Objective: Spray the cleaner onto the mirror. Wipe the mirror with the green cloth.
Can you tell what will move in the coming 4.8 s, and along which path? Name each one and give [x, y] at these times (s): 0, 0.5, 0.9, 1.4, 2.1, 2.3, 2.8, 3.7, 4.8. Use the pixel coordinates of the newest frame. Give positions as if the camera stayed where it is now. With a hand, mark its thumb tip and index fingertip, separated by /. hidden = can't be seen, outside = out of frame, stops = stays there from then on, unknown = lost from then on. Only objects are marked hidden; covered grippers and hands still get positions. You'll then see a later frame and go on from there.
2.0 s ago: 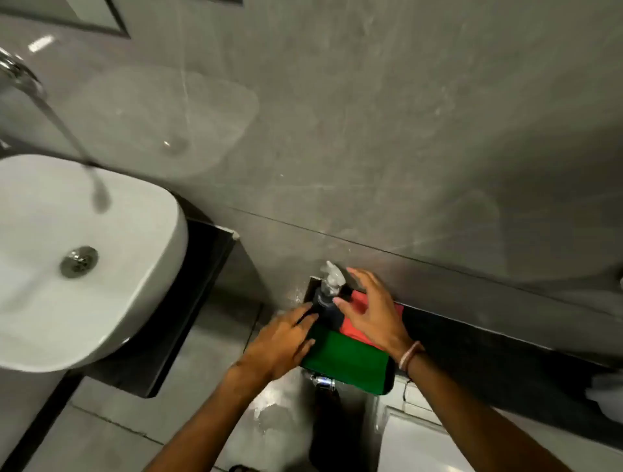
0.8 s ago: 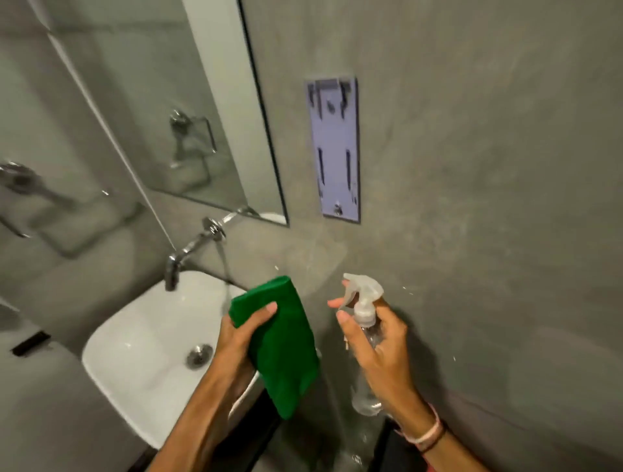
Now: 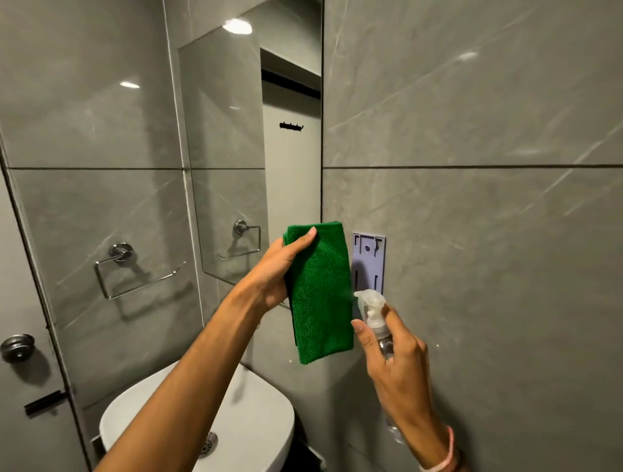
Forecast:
green cloth: [319, 291] [353, 341] [363, 469] outside [343, 322] [280, 227] [261, 27] [204, 130] [280, 38]
clear spray bottle: [384, 358] outside outside outside hidden hidden hidden hidden hidden
left hand: [319, 232]/[327, 239] [350, 282]/[358, 286] [364, 404]/[371, 409] [349, 436]/[357, 438] [310, 256]/[312, 253] [244, 196]/[271, 190] [254, 1]/outside [195, 112]/[185, 98] [288, 20]/outside
right hand: [359, 322]/[365, 295] outside/[434, 466] outside outside [332, 273]/[323, 267] [268, 177]/[270, 181] [323, 98]/[333, 33] [325, 89]/[329, 32] [342, 80]/[349, 27]

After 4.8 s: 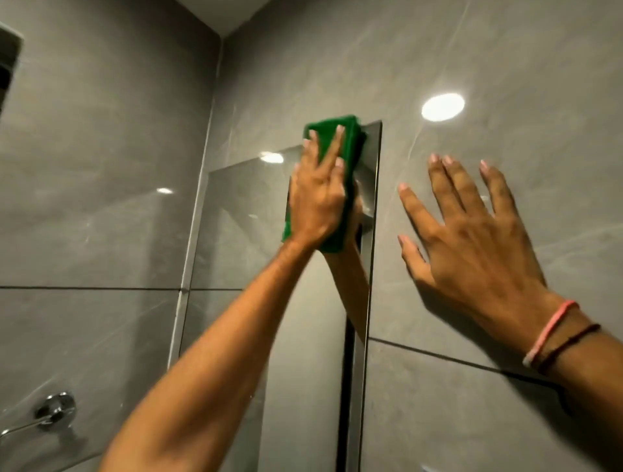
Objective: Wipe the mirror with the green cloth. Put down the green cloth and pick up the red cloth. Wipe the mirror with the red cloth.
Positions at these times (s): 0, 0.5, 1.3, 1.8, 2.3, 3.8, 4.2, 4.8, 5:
green cloth: [326, 180] outside [410, 152] [531, 268] hidden hidden hidden hidden hidden
left hand: [336, 163]/[329, 132] outside/[234, 445] [431, 160]/[397, 103] [465, 298]/[447, 279] unknown
right hand: [406, 234]/[415, 178] [401, 241]/[418, 191] [480, 123]/[519, 102] [589, 208]/[621, 213] unknown

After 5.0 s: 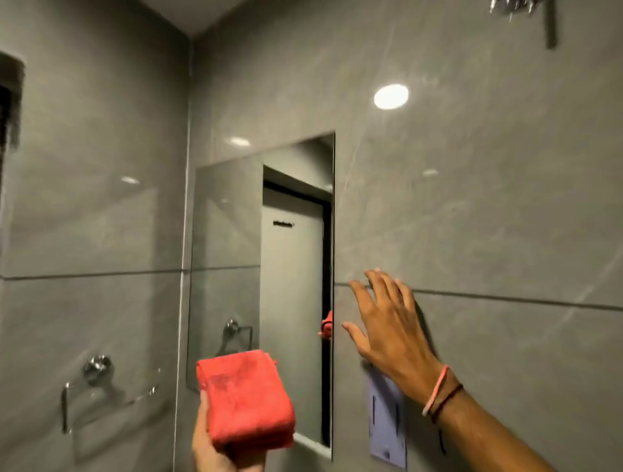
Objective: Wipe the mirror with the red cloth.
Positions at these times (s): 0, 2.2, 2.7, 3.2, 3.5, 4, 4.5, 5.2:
red cloth: [246, 401] hidden [290, 195] [203, 188] [202, 236] [293, 243] [235, 375] [335, 167]

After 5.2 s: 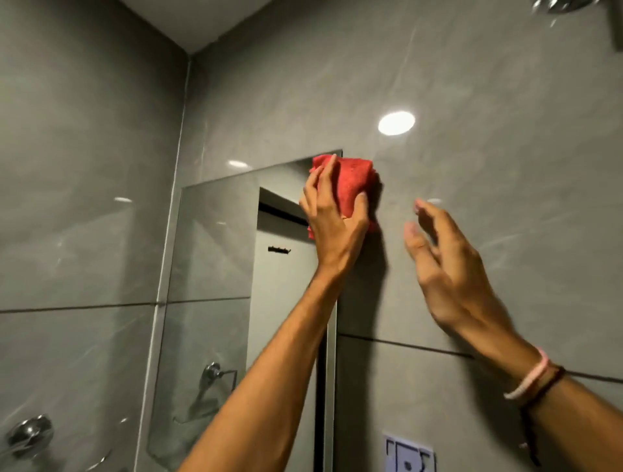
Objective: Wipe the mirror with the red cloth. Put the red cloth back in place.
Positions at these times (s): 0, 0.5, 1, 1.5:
red cloth: [345, 190] [525, 242] outside hidden
left hand: [362, 197]/[332, 162] [533, 268]/[460, 195] outside unknown
right hand: [405, 226]/[411, 198] [544, 216]/[523, 230] outside unknown

